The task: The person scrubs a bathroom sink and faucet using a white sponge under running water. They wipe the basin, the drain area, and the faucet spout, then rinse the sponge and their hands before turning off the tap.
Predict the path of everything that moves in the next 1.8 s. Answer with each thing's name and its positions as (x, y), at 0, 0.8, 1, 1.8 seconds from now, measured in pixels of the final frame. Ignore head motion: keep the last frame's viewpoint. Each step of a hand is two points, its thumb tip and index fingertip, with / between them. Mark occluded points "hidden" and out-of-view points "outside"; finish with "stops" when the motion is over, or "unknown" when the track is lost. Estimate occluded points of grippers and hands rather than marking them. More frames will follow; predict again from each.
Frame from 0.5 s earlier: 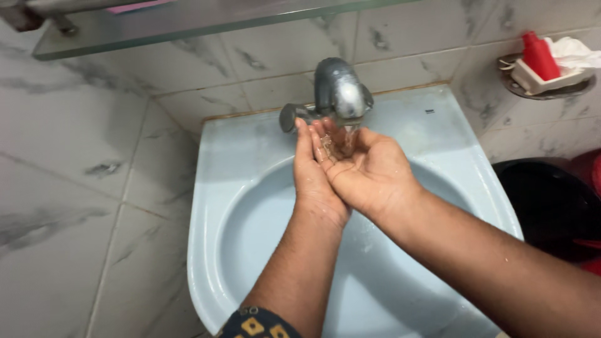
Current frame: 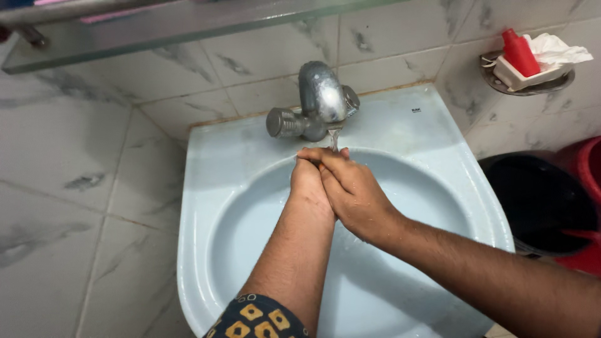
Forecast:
left hand: (301, 156)/(330, 154) (294, 161)/(326, 168) (314, 159)/(330, 155) (299, 108)/(330, 107)
right hand: (325, 169)/(302, 159) (331, 147)/(328, 151) (354, 141)/(363, 140) (307, 84)/(310, 81)

